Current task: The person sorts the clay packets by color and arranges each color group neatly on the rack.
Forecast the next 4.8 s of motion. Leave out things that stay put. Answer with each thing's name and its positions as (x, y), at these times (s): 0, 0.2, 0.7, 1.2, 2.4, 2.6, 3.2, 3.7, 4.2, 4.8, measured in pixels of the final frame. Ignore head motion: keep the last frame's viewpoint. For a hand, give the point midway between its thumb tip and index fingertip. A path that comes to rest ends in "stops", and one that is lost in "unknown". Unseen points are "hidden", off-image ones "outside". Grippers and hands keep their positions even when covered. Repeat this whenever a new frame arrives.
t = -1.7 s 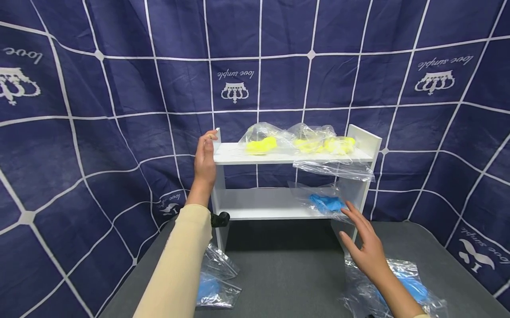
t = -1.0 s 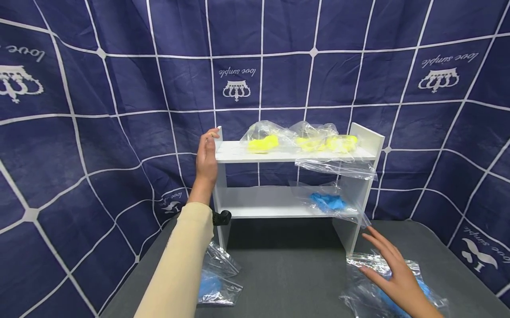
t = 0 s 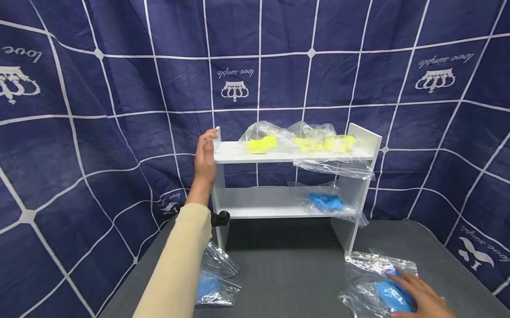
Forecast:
blue clay packet in clear bag: (390, 294) (390, 294) (387, 292) (381, 292) (354, 285) (346, 279) (320, 249) (307, 211) (299, 191) (300, 199)
right hand: (389, 298) (389, 300) (389, 299) (380, 300) (356, 290) (347, 283) (324, 252) (307, 212) (301, 194) (298, 200)

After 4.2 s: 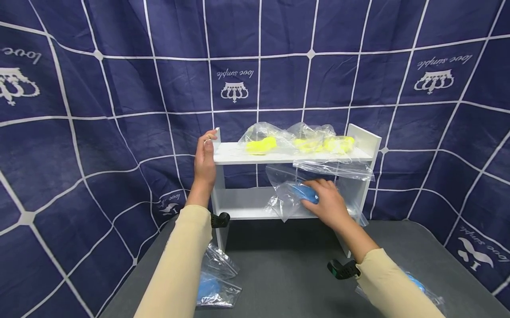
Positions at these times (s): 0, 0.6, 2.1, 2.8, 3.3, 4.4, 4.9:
blue clay packet in clear bag: (416, 284) (416, 284) (416, 284) (416, 284) (416, 284) (402, 288) (401, 289)
right hand: (301, 195) (298, 200) (319, 216) (357, 245) (377, 264) (398, 291) (396, 292)

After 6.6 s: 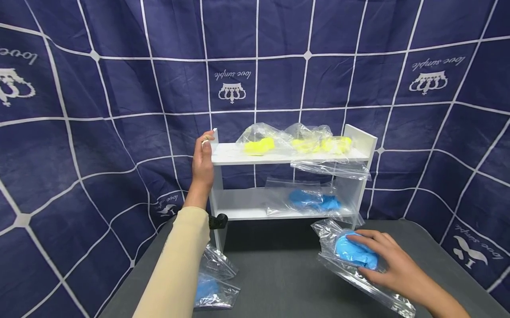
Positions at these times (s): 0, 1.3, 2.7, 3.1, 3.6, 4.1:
blue clay packet in clear bag: (355, 254) (323, 188) (321, 196) stops
right hand: (353, 257) (322, 189) (322, 193) (332, 158) (366, 123) (362, 133)

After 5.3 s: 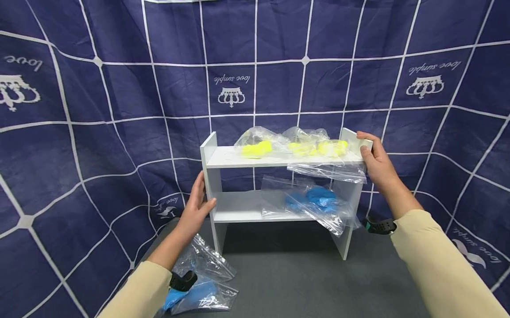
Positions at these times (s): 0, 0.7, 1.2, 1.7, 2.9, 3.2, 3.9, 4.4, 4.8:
blue clay packet in clear bag: (182, 287) (182, 287) (180, 286) (179, 285) (206, 256) (223, 236) (241, 202) stops
left hand: (205, 186) (191, 255) (178, 286) (176, 293) (203, 263) (217, 239) (237, 204) stops

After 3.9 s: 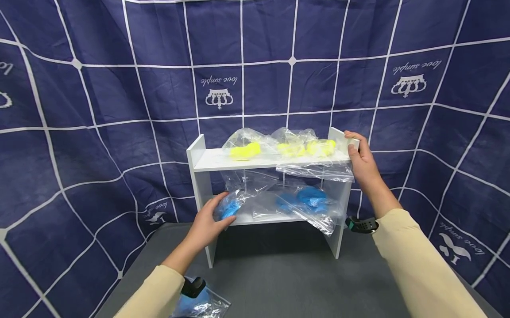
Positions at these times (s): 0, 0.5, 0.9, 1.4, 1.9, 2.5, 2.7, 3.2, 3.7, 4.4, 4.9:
blue clay packet in clear bag: (196, 301) (196, 301) (196, 301) (196, 301) (196, 301) (196, 301) (196, 301) (197, 298) (196, 298) (195, 298) (211, 284)
left hand: (228, 207) (229, 202) (227, 203) (220, 211) (206, 231) (198, 272) (195, 286) (190, 299) (191, 302) (190, 301) (205, 283)

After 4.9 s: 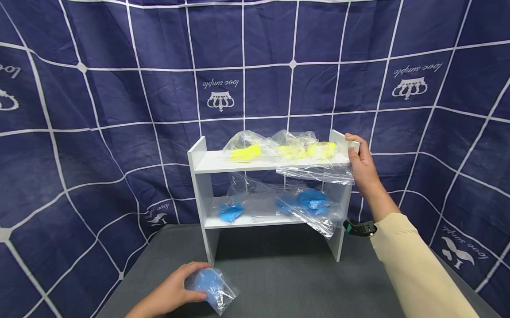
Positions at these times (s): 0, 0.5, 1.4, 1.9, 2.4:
blue clay packet in clear bag: (210, 285) (227, 250) (251, 204) (258, 207) (258, 208)
left hand: (205, 285) (222, 246) (241, 187) (249, 195) (243, 195)

